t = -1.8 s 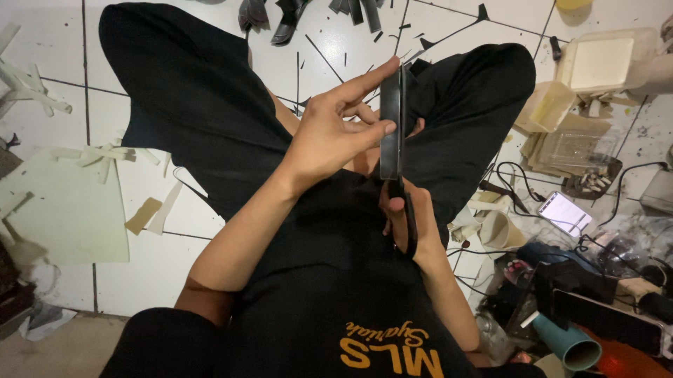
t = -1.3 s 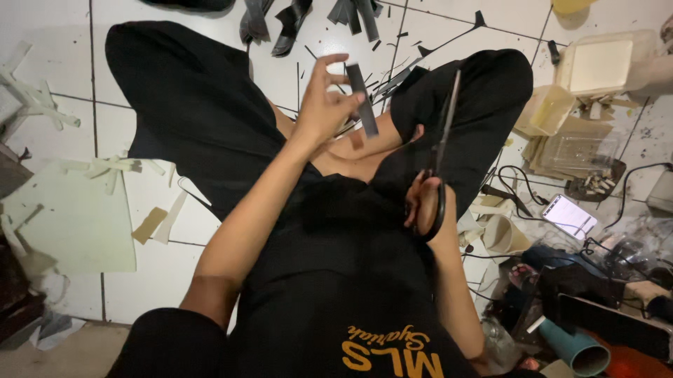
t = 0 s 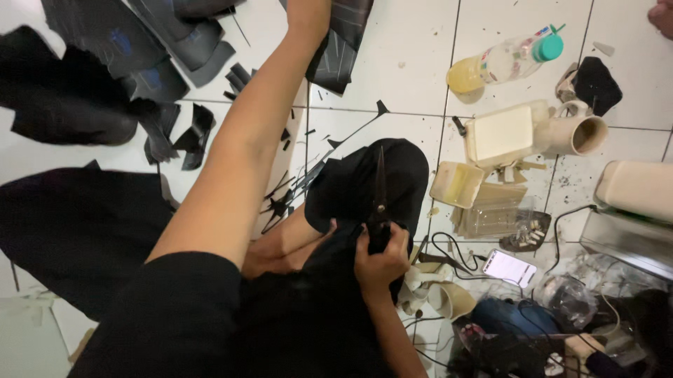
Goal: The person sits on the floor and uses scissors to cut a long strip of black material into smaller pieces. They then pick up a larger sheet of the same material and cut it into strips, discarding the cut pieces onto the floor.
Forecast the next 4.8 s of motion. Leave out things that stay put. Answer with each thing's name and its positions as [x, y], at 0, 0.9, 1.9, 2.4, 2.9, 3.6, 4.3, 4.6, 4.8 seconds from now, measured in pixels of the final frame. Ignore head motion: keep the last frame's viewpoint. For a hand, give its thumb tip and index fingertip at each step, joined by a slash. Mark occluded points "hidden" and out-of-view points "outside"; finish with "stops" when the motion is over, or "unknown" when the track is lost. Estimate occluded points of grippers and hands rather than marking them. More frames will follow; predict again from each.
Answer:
large black scissors: [380, 210] [371, 243] [301, 360] [298, 364] [334, 308] [298, 333] [280, 346] [286, 335] [288, 332]
black strip piece with chalk outline: hidden [233, 256] [207, 369] [210, 362] [258, 301] [177, 284] [208, 272] [215, 269] [215, 269]
left hand: [308, 5]/[320, 13] [255, 242]/[249, 216] [237, 347]/[245, 340] [246, 347]/[254, 336] [211, 277]/[222, 272] [225, 293]/[206, 258] [253, 279]/[236, 245] [259, 278]/[243, 243] [257, 279]/[242, 241]
right hand: [366, 227]/[388, 224] [355, 272]/[365, 261] outside/[307, 371] outside [317, 358]/[307, 318] outside/[280, 322] outside/[281, 346] outside/[284, 341] outside/[283, 334]

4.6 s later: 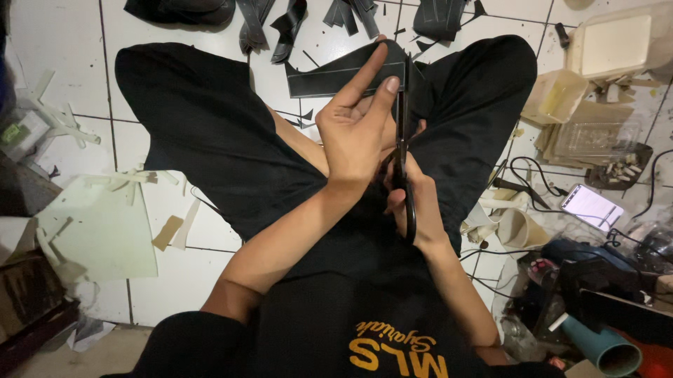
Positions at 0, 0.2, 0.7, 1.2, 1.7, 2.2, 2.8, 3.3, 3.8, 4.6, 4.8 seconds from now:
large black scissors: [404, 155] [404, 156] [404, 155] [394, 167] [400, 163] [402, 167] [396, 169] [403, 162] [403, 162] [409, 161] [409, 162]
black strip piece with chalk outline: [349, 73] [349, 73] [348, 71] [377, 41] [389, 58] [391, 58] [384, 56] [389, 80] [390, 94] [397, 112] [397, 113]
left hand: [393, 81]/[379, 48] [392, 81]/[378, 46] [395, 80]/[382, 46] [373, 78]/[378, 32] [386, 102]/[395, 50] [389, 102]/[397, 51] [381, 79]/[385, 32] [395, 104]/[397, 57] [398, 97]/[398, 37] [403, 117]/[401, 57] [404, 115]/[401, 57]
right hand: [399, 197]/[388, 183] [400, 199]/[385, 179] [392, 185]/[382, 181] [399, 217]/[382, 200] [401, 211]/[377, 185] [401, 211]/[388, 202] [393, 216]/[387, 213] [400, 212]/[389, 209] [398, 211]/[386, 209] [401, 200]/[387, 196] [387, 183]/[390, 195]

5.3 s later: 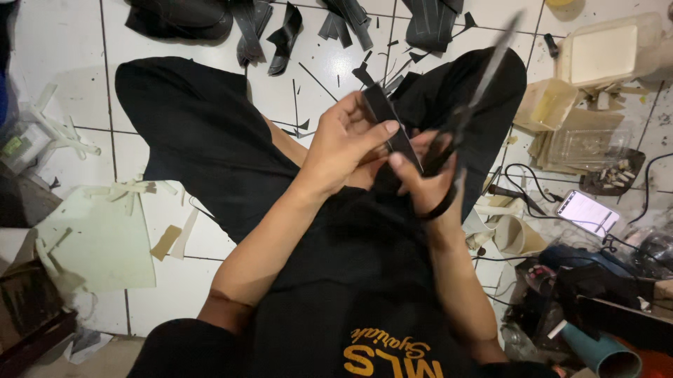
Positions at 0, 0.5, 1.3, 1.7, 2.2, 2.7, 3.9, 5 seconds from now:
large black scissors: [459, 126] [454, 115] [395, 167] [397, 170] [398, 170] [395, 171] [400, 169] [450, 153]
black strip piece with chalk outline: [391, 126] [366, 71] [375, 58] [377, 58] [385, 81] [379, 83] [389, 115] [348, 100]
left hand: [397, 126]/[387, 99] [385, 114]/[380, 85] [385, 110]/[387, 62] [387, 111]/[388, 64] [390, 116]/[391, 63] [387, 105]/[381, 44] [391, 118]/[388, 60] [351, 95]/[338, 79]
right hand: [388, 157]/[411, 145] [438, 145]/[415, 133] [400, 220]/[382, 204] [394, 217]/[388, 214] [401, 220]/[387, 217] [390, 220]/[387, 219] [394, 213]/[386, 209] [448, 159]/[418, 186]

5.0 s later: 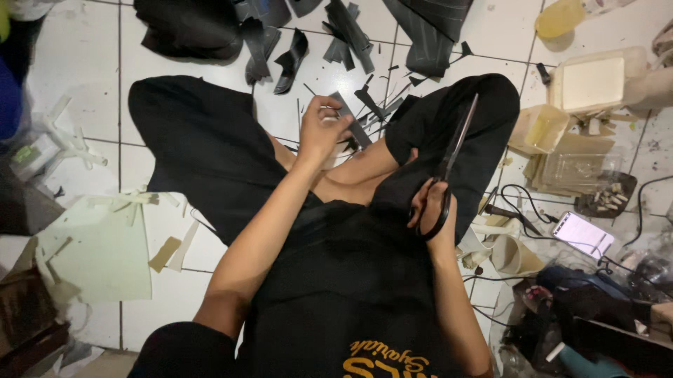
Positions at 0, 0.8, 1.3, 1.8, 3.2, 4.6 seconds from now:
large black scissors: [447, 173] [447, 160] [436, 153] [436, 155] [467, 124] [391, 205]
large black sheet with chalk lines: [442, 15] [442, 15] [442, 15] hidden [367, 147] [343, 159]
left hand: [353, 115]/[341, 100] [374, 131]/[387, 118] [408, 29]/[426, 2] unknown
right hand: [445, 179]/[416, 204] [458, 166]/[422, 182] [446, 162]/[409, 182] [443, 165]/[405, 182] [403, 149]/[430, 139] [397, 247]/[396, 241]

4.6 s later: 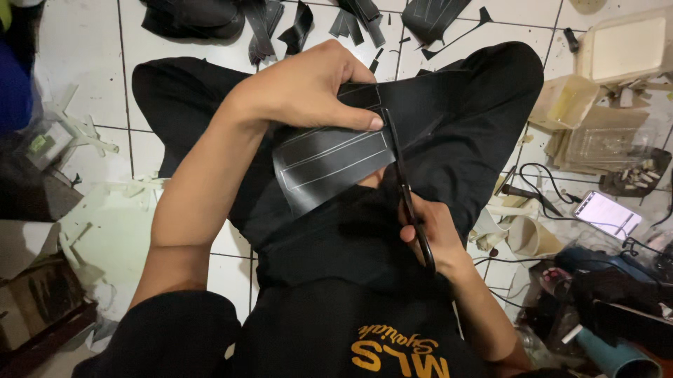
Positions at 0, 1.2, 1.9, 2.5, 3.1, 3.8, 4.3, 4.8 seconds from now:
large black scissors: [404, 189] [478, 155] [505, 109] [496, 132] [409, 162] [407, 159] [407, 163] [416, 161]
large black sheet with chalk lines: [352, 142] [393, 86] [398, 151] [368, 139] [342, 86] [362, 90] [365, 98] [369, 114]
left hand: [378, 124]/[344, 121] [371, 104]/[359, 77] [387, 148]/[369, 59] [311, 136]/[380, 89] [374, 97]/[355, 88] [391, 113]/[374, 107] [390, 118]/[377, 112] [389, 128]/[372, 104]
right hand: [411, 233]/[409, 225] [460, 171]/[429, 173] [428, 147]/[454, 145] [422, 154]/[440, 152] [399, 184]/[383, 173] [403, 191]/[394, 198] [400, 188]/[391, 198] [405, 175]/[398, 193]

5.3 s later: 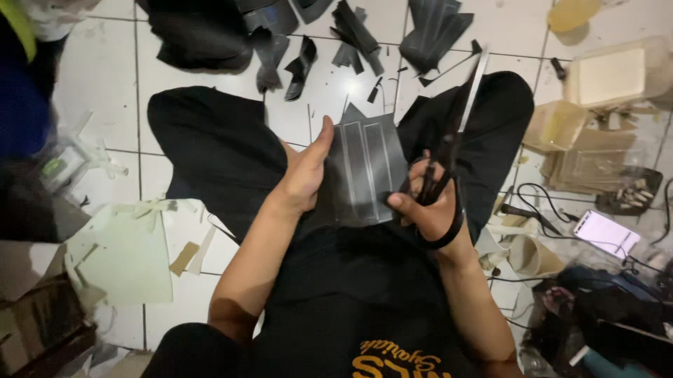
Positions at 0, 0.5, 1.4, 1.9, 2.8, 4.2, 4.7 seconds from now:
large black scissors: [450, 147] [496, 137] [403, 195] [407, 197] stops
large black sheet with chalk lines: [365, 170] [389, 125] [414, 81] [414, 83] [419, 84] [424, 84] [427, 106]
left hand: [326, 124]/[307, 120] [361, 167]/[363, 131] [390, 133]/[381, 71] [391, 134]/[385, 73] [396, 137]/[391, 77] [397, 146]/[395, 88] [401, 148]/[400, 83]
right hand: [382, 200]/[403, 181] [425, 169]/[441, 149] [403, 242]/[388, 225] [407, 250]/[393, 233] [416, 257]/[392, 232] [407, 253]/[399, 242] [412, 259]/[392, 233]

